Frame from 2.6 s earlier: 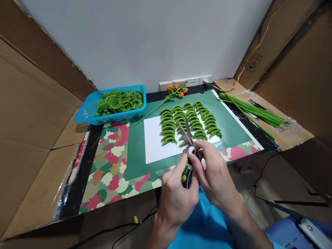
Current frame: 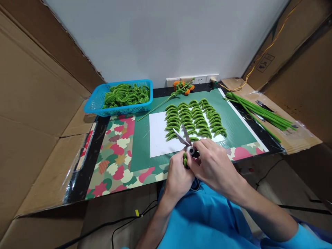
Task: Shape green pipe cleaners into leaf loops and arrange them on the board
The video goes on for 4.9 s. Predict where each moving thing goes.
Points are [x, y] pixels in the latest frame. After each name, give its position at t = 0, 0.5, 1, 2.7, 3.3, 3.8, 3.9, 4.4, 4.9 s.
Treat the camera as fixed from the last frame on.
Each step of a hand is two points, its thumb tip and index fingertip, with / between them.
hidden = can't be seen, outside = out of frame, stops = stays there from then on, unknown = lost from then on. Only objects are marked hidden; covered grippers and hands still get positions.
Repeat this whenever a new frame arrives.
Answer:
right hand: [192, 153]/[194, 157] [190, 152]/[192, 155] [187, 150]/[192, 155] [183, 142]/[184, 145] [189, 142]/[189, 142] [192, 140]/[189, 145] [193, 139]/[192, 147] [193, 138]/[195, 150] [194, 141]/[192, 144]

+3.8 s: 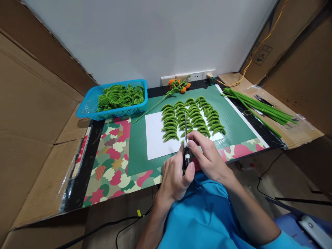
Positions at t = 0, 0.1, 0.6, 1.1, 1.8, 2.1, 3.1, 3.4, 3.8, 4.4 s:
left hand: [195, 160]/[194, 151] [196, 161]/[194, 154] [195, 161]/[194, 154] [197, 160]/[196, 152] [197, 159]/[196, 150] [197, 157]/[196, 148] [199, 158]/[198, 152] [197, 160]/[196, 148] [197, 162]/[196, 149] [198, 165]/[196, 158]
right hand: [189, 141]/[187, 147] [190, 140]/[189, 148] [190, 139]/[192, 151] [191, 143]/[189, 145] [193, 139]/[191, 146] [190, 141]/[189, 144] [190, 145]/[192, 143] [190, 146]/[189, 140] [192, 148]/[189, 144] [194, 150]/[197, 152]

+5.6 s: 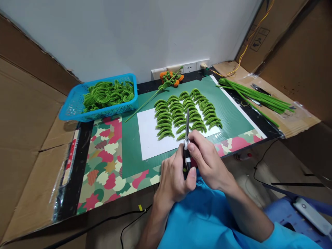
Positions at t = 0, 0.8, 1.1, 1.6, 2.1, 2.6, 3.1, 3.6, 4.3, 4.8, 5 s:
black and white scissors: [186, 149] [191, 146] [189, 146] [188, 146] [179, 143] [183, 145] [186, 142] [184, 146] [182, 151] stops
small bunch of green pipe cleaner pieces: [184, 170] [186, 168] [186, 169] [185, 169] [179, 172] [173, 176] [179, 167] [173, 161] [172, 164] stops
left hand: [195, 164]/[191, 151] [197, 163]/[195, 150] [195, 164]/[194, 156] [196, 162]/[194, 150] [175, 157]/[187, 159] [174, 152]/[181, 165] [185, 147]/[179, 166] [182, 149]/[184, 149] [181, 154]/[186, 153] stops
right hand: [188, 143]/[188, 150] [193, 147]/[195, 152] [191, 150]/[193, 155] [189, 149]/[188, 151] [183, 146]/[178, 141] [187, 140]/[187, 150] [191, 142]/[190, 135] [191, 145]/[188, 142] [192, 148]/[187, 150] [190, 147]/[187, 150] [190, 146]/[186, 150]

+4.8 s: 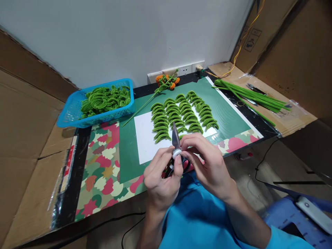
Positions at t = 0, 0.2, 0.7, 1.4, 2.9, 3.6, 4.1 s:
black and white scissors: [177, 154] [176, 153] [168, 152] [171, 159] [189, 152] [187, 152] [178, 145]
small bunch of green pipe cleaner pieces: [167, 170] [167, 171] [166, 172] hidden [175, 173] [174, 170] [168, 164]
left hand: [178, 156]/[181, 157] [178, 156]/[182, 157] [160, 151]/[169, 144] unknown
right hand: [185, 151]/[181, 154] [184, 151]/[180, 155] [178, 158]/[174, 155] [173, 160]/[169, 151] [191, 153]/[185, 150] [188, 150]/[182, 150] [188, 150]/[186, 140]

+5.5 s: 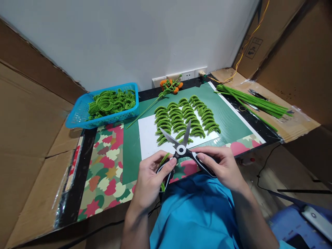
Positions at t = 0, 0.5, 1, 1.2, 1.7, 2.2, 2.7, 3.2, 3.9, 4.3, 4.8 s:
black and white scissors: [181, 151] [184, 154] [184, 145] [184, 147] [187, 145] [193, 147] [193, 149] [197, 149] [200, 149] [200, 149] [186, 142]
small bunch of green pipe cleaner pieces: [163, 169] [164, 172] [177, 169] [178, 169] [180, 168] [186, 162] [190, 163] [196, 160] [198, 161] [197, 161] [181, 169]
left hand: [178, 159]/[175, 163] [178, 159]/[177, 166] [182, 152]/[180, 161] [181, 153]/[180, 166] [188, 154]/[186, 158] [191, 160]/[190, 158] [191, 160]/[192, 160] [192, 159]/[197, 162] [194, 159]/[199, 159] [196, 159]/[199, 159] [188, 154]/[185, 156]
right hand: [197, 154]/[190, 151] [202, 156]/[193, 156] [196, 152]/[193, 154] [197, 155]/[193, 156] [193, 149]/[191, 148] [192, 146]/[198, 156] [194, 148]/[195, 151] [198, 146]/[197, 151] [204, 144]/[205, 157] [203, 147]/[204, 155] [198, 156]/[194, 153]

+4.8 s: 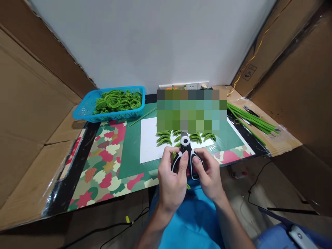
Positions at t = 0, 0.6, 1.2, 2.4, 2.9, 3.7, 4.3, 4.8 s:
black and white scissors: [185, 143] [184, 157] [186, 147] [187, 148] [181, 142] [146, 154] [138, 160] [140, 164]
small bunch of green pipe cleaner pieces: [178, 166] [158, 174] [174, 170] [175, 171] [172, 170] [90, 181] [114, 159] [122, 159]
left hand: [186, 153]/[183, 155] [176, 161]/[173, 163] [183, 154]/[182, 159] [186, 154]/[183, 157] [175, 148]/[173, 150] [91, 159]/[89, 183] [108, 154]/[118, 146] [129, 157]/[123, 145]
right hand: [195, 157]/[191, 154] [208, 157]/[199, 158] [187, 157]/[187, 169] [189, 155]/[188, 156] [188, 155]/[190, 147] [162, 170]/[154, 151] [153, 167]/[144, 153] [150, 167]/[142, 159]

